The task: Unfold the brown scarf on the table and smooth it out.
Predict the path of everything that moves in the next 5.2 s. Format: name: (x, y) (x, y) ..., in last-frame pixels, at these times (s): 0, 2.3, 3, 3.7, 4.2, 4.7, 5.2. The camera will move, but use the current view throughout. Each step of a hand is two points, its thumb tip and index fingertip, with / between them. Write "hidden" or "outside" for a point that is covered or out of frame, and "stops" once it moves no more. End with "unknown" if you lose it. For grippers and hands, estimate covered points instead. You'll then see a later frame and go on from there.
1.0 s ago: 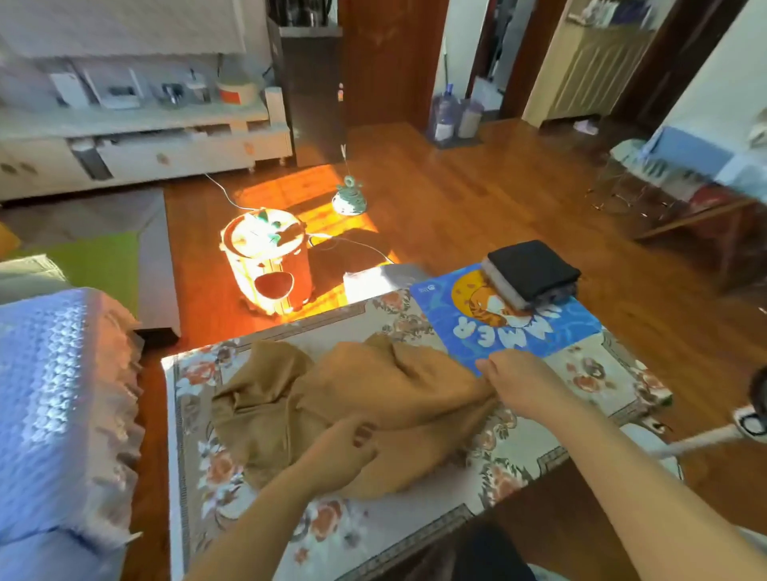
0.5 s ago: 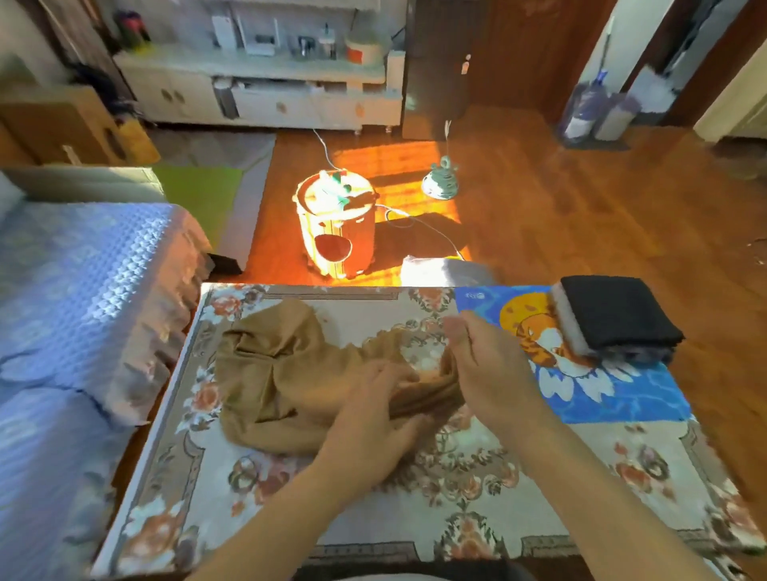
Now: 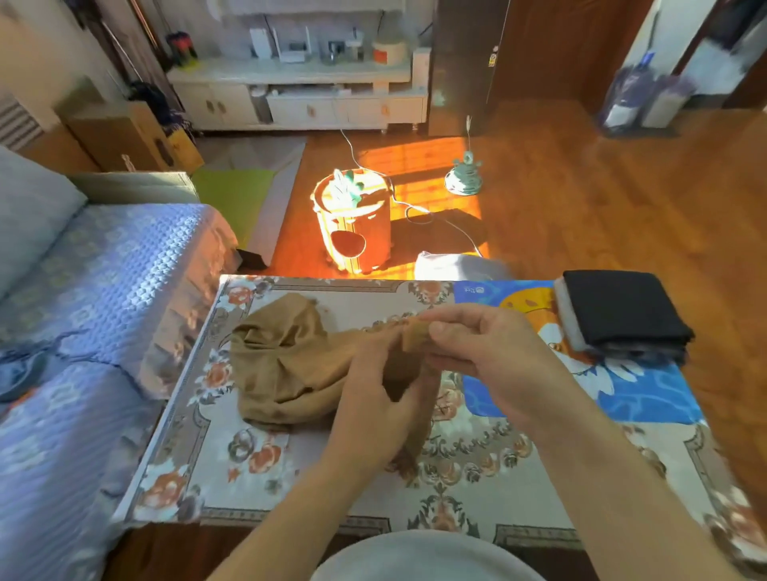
brown fringed scarf: (326, 369) (378, 255) (395, 380) (458, 360) (505, 345) (510, 383) (508, 375)
left hand: (429, 374)/(416, 330) (132, 286)/(139, 272) (226, 392)/(239, 390) unknown
right hand: (434, 329)/(420, 322) (636, 302)/(629, 300) (560, 347)/(560, 350) unknown

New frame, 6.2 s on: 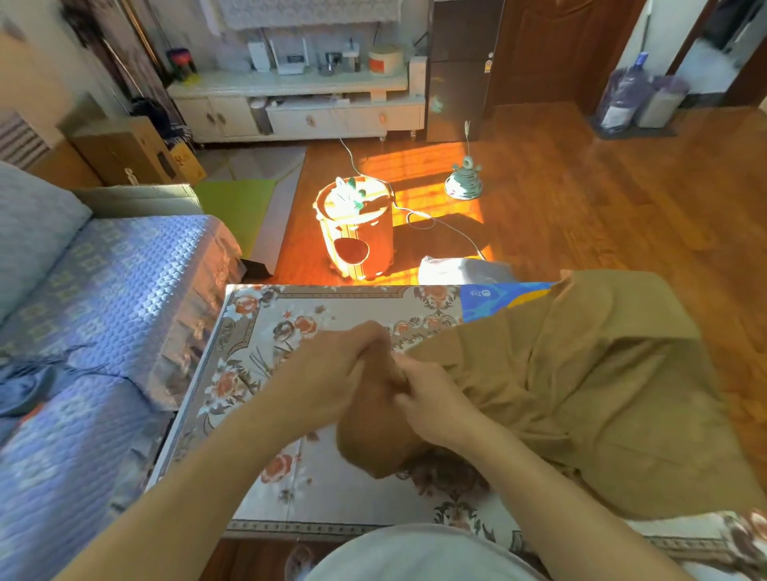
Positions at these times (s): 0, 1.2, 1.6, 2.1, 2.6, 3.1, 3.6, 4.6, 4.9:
brown fringed scarf: (539, 383) (389, 368) (379, 409) (367, 441) (351, 423) (345, 422) (363, 367) (369, 379) (352, 394)
left hand: (372, 338)/(392, 344) outside (100, 516)/(102, 514) (133, 561)/(130, 545) (224, 376)/(233, 358) (224, 356)/(228, 355) (256, 294)/(243, 279) (255, 492)/(259, 492) (204, 506)/(187, 520)
right hand: (397, 396)/(373, 381) (463, 345)/(446, 323) (447, 479)/(426, 462) (394, 557)/(385, 548) (372, 363)/(366, 361) (380, 370)/(390, 382) (420, 288)/(427, 276) (441, 461)/(437, 461) (411, 475)/(410, 469)

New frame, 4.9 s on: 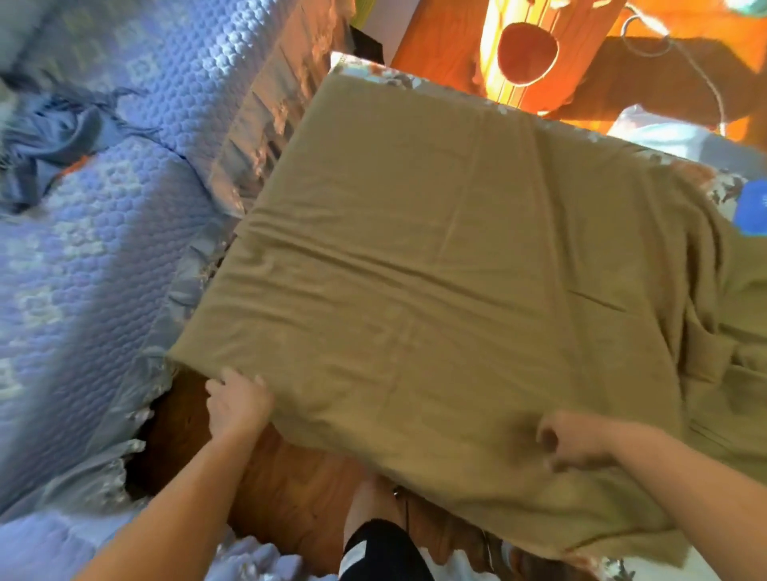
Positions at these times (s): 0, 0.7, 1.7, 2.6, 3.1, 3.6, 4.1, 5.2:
brown fringed scarf: (491, 305) (433, 279) (524, 270) (727, 379) outside outside outside outside
left hand: (254, 374)/(233, 378) (227, 268)/(215, 253) (460, 224)/(460, 190) (763, 549)/(766, 514) outside (713, 404)/(681, 369) outside outside
right hand: (548, 463)/(541, 445) (435, 223)/(438, 216) (614, 223)/(618, 205) outside outside outside outside outside

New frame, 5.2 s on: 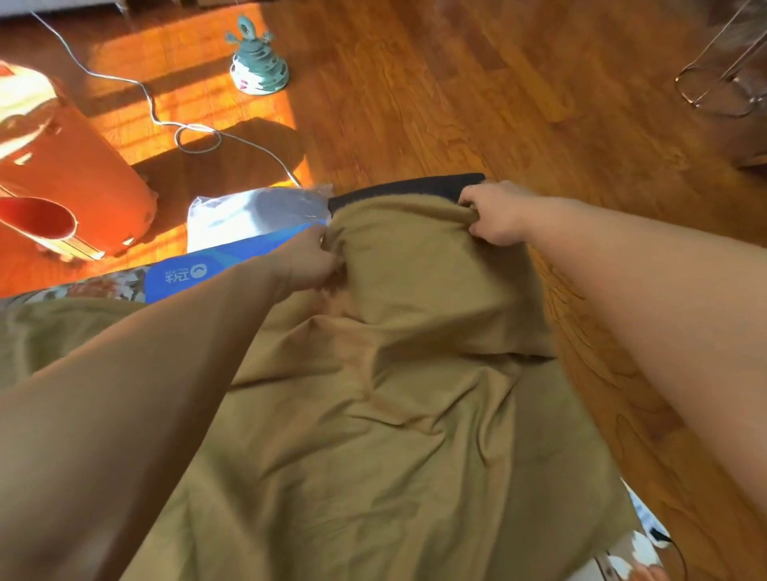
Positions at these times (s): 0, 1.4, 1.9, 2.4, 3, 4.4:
brown fringed scarf: (348, 413) (284, 475) (165, 536) outside outside (240, 532)
left hand: (334, 265)/(342, 251) outside outside outside outside outside

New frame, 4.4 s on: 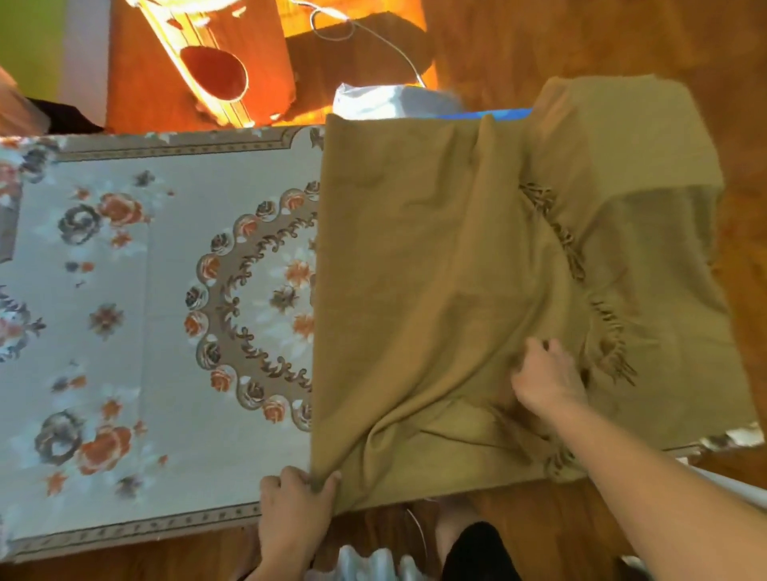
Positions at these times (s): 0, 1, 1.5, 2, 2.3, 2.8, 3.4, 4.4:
brown fringed scarf: (503, 300) (374, 342) (281, 371) (235, 431) (256, 348) (317, 242) (367, 298) (287, 341)
left hand: (335, 475)/(304, 480) outside (57, 485)/(58, 466) outside (0, 292)/(12, 287) (154, 195)/(124, 169) (257, 354)/(250, 358) (142, 511)/(135, 503)
right hand: (519, 368)/(526, 351) (316, 304)/(314, 311) (257, 253)/(246, 237) (291, 389)/(292, 395) (331, 197)/(333, 202) (316, 161)/(353, 123) (442, 278)/(463, 252) (511, 479)/(508, 477)

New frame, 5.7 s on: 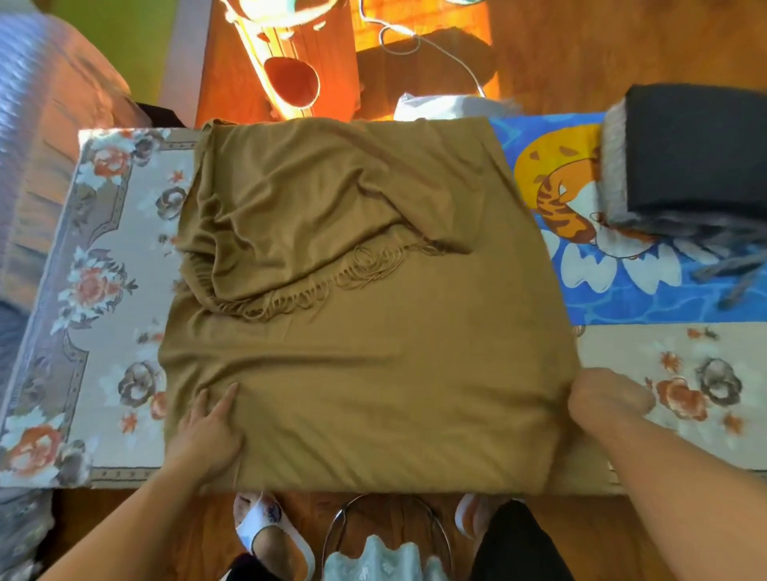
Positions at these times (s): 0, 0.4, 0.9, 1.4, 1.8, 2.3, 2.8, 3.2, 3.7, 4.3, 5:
brown fringed scarf: (372, 311) (342, 301) (326, 267) (340, 307) (334, 323) (320, 295) (283, 168) (343, 260) (377, 327) (370, 253) (358, 232)
left hand: (237, 428)/(226, 382) (218, 253)/(214, 276) (162, 250)/(165, 261) (225, 366)/(234, 381) (137, 393)/(156, 391) (306, 475)/(348, 401) (115, 136)/(135, 121) (254, 315)/(270, 296) (277, 309)/(271, 314) (227, 156)/(235, 166) (210, 124)/(220, 126)
right hand: (592, 396)/(589, 395) (435, 219)/(439, 231) (460, 179)/(474, 202) (475, 377)/(467, 371) (530, 367)/(529, 381) (337, 378)/(342, 378) outside (388, 162)/(364, 145) (458, 294)/(460, 286) (508, 152)/(503, 145) (499, 58)/(493, 77)

